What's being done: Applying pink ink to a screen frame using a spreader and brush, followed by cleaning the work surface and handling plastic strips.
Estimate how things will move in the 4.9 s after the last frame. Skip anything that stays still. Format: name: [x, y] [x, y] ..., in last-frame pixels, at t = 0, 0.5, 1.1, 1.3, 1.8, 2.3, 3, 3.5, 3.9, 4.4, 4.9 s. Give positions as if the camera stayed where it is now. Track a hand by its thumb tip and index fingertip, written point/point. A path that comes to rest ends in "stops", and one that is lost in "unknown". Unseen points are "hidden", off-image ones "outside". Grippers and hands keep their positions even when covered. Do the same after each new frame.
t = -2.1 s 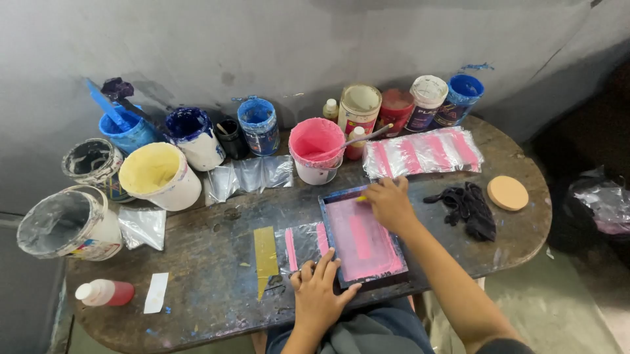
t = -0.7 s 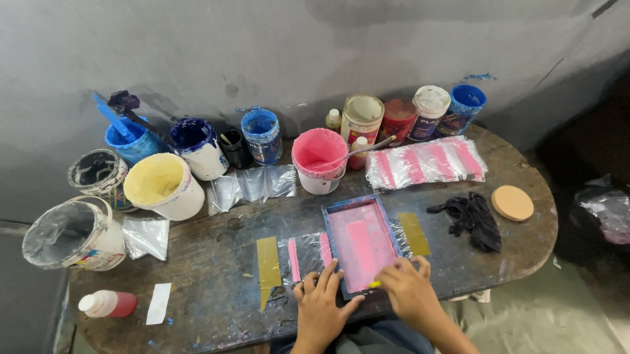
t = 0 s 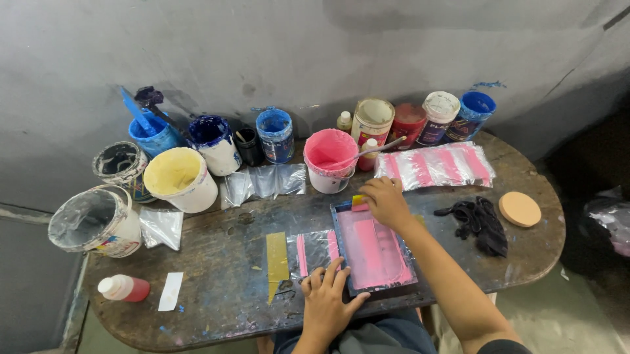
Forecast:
blue wooden screen frame with pink mesh: [372, 247] [372, 247] [374, 243] [374, 243] [374, 243] [376, 243] [377, 242] [385, 237] [418, 231] [434, 237] [449, 236]
small yellow spreader: [360, 203] [363, 201] [363, 201] [363, 201] [363, 201] [366, 198] [367, 198] [370, 195] [406, 188] [424, 195] [442, 193]
left hand: [367, 296]/[347, 272] [322, 278]/[320, 269] [296, 270]/[295, 256] [295, 270]/[295, 255] [294, 270]/[295, 257] [293, 271]/[294, 256] [294, 271]/[294, 256] [293, 271]/[294, 256] [290, 272]/[292, 258] stops
right hand: [367, 196]/[359, 191] [406, 269]/[400, 262] [378, 292]/[376, 284] [377, 291]/[376, 283] [379, 289]/[378, 285] [382, 288]/[382, 285] [388, 287]/[388, 284] [397, 279]/[398, 278] [428, 274]/[425, 272] [439, 284]/[437, 280] [455, 285]/[451, 281]

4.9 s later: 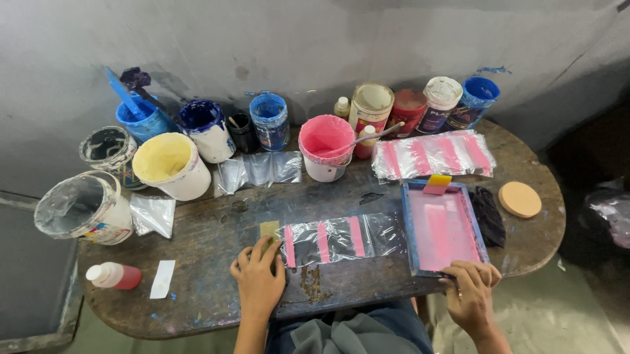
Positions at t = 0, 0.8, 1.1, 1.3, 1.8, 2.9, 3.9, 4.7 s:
blue wooden screen frame with pink mesh: [443, 227] [395, 233] [397, 232] [396, 232] [395, 232] stops
small yellow spreader: [437, 184] [384, 188] [388, 189] [386, 190] stops
left hand: [278, 259]/[280, 245] [277, 258]/[279, 244] [278, 258]/[280, 244] [278, 258]/[280, 244] [278, 258]/[279, 244] [360, 292]/[363, 278] [360, 292]/[364, 270] [374, 261]/[361, 230]
right hand: [447, 276]/[443, 273] [400, 279]/[398, 277] [402, 278]/[400, 277] [400, 278]/[399, 277] [398, 278]/[398, 275] [434, 244]/[426, 237] [433, 250]/[428, 241] [411, 203]/[402, 189]

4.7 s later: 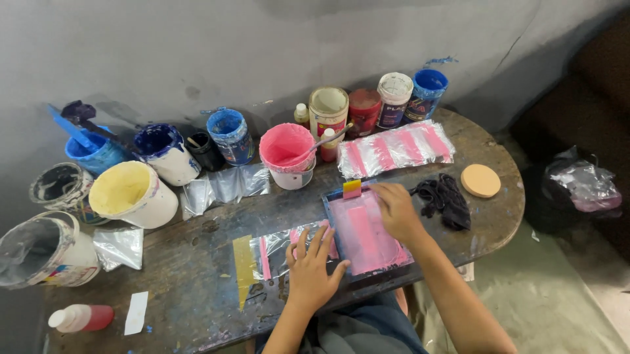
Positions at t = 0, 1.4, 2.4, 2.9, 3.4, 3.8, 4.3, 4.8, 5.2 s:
small yellow spreader: [352, 189] [372, 258] [379, 234] [369, 255] [350, 201] [368, 253] [363, 200] [372, 246] [365, 227]
right hand: [379, 198]/[370, 185] [375, 258]/[369, 257] [377, 235]/[377, 234] [376, 262]/[366, 259] [350, 202]/[346, 200] [382, 257]/[365, 251] [364, 202]/[358, 201] [379, 248]/[368, 244] [377, 226]/[365, 231]

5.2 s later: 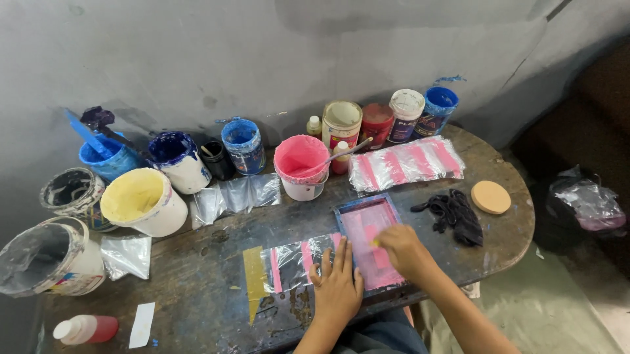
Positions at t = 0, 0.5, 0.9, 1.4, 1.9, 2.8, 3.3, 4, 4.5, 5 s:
small yellow spreader: [378, 243] [367, 239] [384, 270] [350, 214] [373, 283] [366, 252] [382, 235] [388, 274] [379, 209] [396, 255]
right hand: [390, 242]/[378, 247] [366, 239]/[365, 241] [393, 267]/[381, 274] [360, 216]/[349, 213] [383, 282]/[371, 282] [373, 250]/[363, 253] [392, 235]/[380, 236] [388, 275]/[386, 274] [385, 210]/[376, 208] [400, 254]/[393, 255]

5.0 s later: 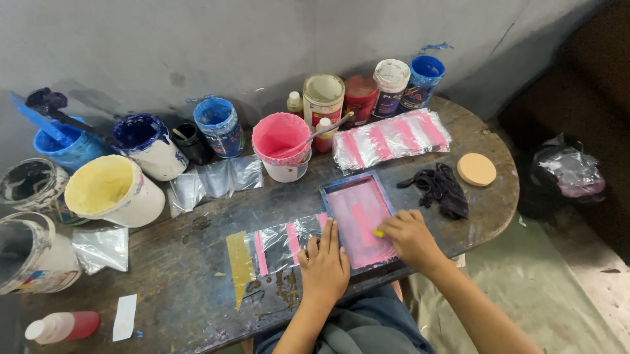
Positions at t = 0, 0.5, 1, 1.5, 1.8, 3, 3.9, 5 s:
small yellow spreader: [381, 233] [374, 198] [376, 214] [384, 246] [373, 221] [357, 186] [357, 200] [342, 192]
right hand: [385, 232]/[379, 233] [382, 202]/[373, 200] [372, 217]/[376, 214] [393, 250]/[382, 246] [372, 223]/[364, 219] [363, 189]/[358, 188] [366, 201]/[355, 199] [354, 194]/[343, 190]

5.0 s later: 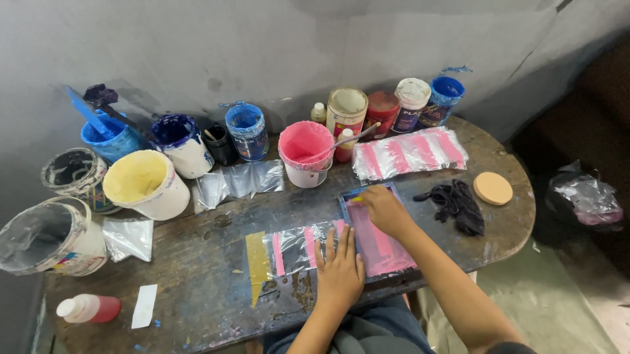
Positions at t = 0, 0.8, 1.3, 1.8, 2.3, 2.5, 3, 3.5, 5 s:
small yellow spreader: [359, 200] [385, 264] [371, 202] [390, 263] [381, 198] [392, 224] [388, 261] [373, 216] [387, 239]
right hand: [371, 203]/[360, 198] [394, 264]/[386, 268] [380, 205]/[370, 200] [400, 261]/[390, 261] [380, 197]/[379, 195] [400, 225]/[392, 221] [391, 263]/[386, 265] [377, 218]/[371, 212] [401, 241]/[388, 240]

